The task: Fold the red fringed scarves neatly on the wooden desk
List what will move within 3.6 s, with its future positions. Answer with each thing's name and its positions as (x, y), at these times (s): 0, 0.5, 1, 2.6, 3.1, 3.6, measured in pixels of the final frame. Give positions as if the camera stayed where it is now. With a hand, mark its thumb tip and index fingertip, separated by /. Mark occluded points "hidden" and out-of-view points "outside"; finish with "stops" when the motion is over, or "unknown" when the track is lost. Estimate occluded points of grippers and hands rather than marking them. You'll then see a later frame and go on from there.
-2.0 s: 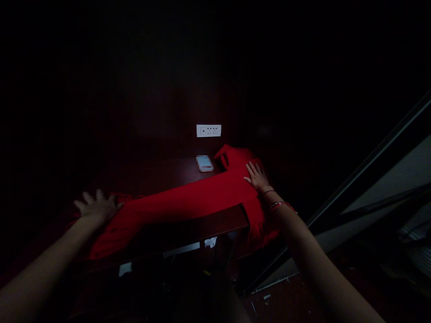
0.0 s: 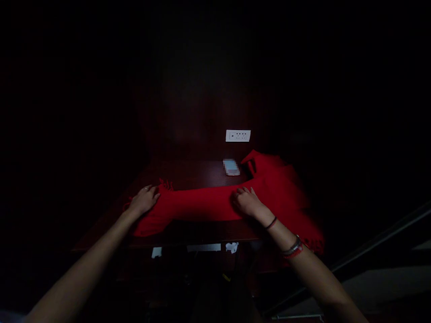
red fringed scarf: (205, 204) (193, 197) (197, 188) (173, 185) (185, 199) (177, 196)
right hand: (232, 201)/(231, 197) (208, 184)/(209, 184) (235, 188)/(231, 186) (237, 163)/(238, 169) (213, 193)/(212, 188) (221, 181)/(221, 181)

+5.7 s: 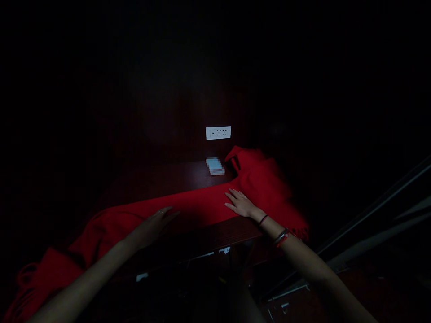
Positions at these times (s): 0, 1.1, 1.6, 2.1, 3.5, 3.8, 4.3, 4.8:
red fringed scarf: (192, 207) (192, 209) (194, 210) (195, 209) (240, 172) (255, 187) (230, 197) (224, 200)
left hand: (166, 227)/(180, 215) (182, 224)/(185, 208) (183, 204)/(183, 193) (175, 201)/(175, 191) (256, 140)/(258, 136) (267, 159)/(267, 151) (189, 216)/(204, 208) (202, 218)/(206, 209)
right hand: (226, 204)/(226, 194) (225, 221)/(224, 221) (222, 224)/(217, 210) (227, 221)/(229, 203) (300, 176)/(298, 165) (297, 190)/(293, 178) (269, 197)/(262, 192) unknown

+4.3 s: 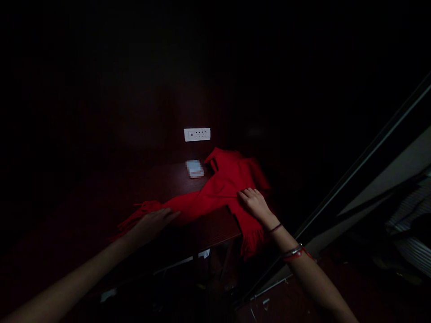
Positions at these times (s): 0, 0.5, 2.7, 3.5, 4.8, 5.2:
red fringed scarf: (205, 199) (199, 203) (190, 206) (196, 202) (198, 195) (194, 203)
left hand: (161, 222)/(178, 213) (175, 224)/(180, 213) (146, 207)/(149, 201) (176, 216)/(175, 203) (160, 210)/(178, 206) (169, 228)/(180, 226)

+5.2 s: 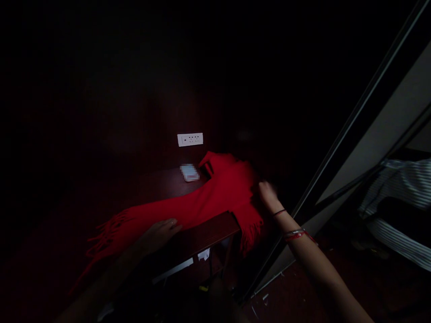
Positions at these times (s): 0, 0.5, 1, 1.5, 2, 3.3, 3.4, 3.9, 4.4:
left hand: (170, 233)/(181, 229) (157, 222)/(157, 211) (119, 253)/(132, 243) (117, 248)/(128, 245) (118, 247)/(124, 245) (108, 276)/(120, 269) (109, 272)/(115, 268) (144, 228)/(143, 216) (152, 220)/(148, 210)
right hand: (263, 187)/(260, 190) (220, 196)/(218, 183) (185, 225)/(183, 224) (181, 231)/(181, 229) (184, 229)/(180, 227) (189, 232)/(186, 233) (189, 232)/(186, 232) (180, 224)/(178, 210) (180, 213)/(183, 202)

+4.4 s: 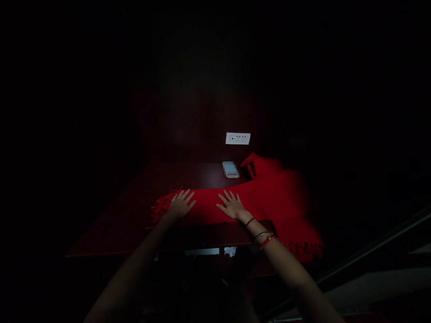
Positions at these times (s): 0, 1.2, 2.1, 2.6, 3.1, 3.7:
red fringed scarf: (228, 201) (225, 203) (231, 201) (226, 201) (229, 197) (282, 192)
left hand: (195, 202)/(193, 192) (198, 199)/(199, 192) (214, 192)/(214, 188) (201, 189)/(199, 191) (224, 182)/(224, 182) (292, 167)/(293, 165)
right hand: (219, 204)/(222, 194) (227, 201)/(230, 192) (246, 218)/(239, 215) (236, 213)/(234, 212) (255, 204)/(248, 195) (318, 201)/(316, 186)

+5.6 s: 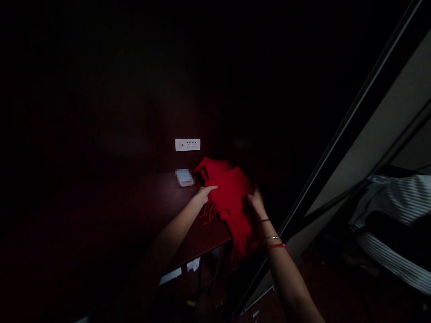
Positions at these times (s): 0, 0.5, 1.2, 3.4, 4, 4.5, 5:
red fringed scarf: (229, 190) (219, 176) (165, 214) (148, 226) (150, 223) (148, 176) (158, 226)
left hand: (219, 187)/(218, 185) (207, 166)/(205, 159) (136, 207)/(136, 202) (111, 240)/(111, 224) (99, 219)/(110, 217) (51, 153)/(60, 149) (54, 255)/(56, 253)
right hand: (248, 194)/(251, 183) (239, 180)/(244, 170) (201, 200)/(208, 187) (197, 210)/(196, 205) (200, 209)/(198, 210) (216, 167)/(215, 168) (234, 174)/(233, 176)

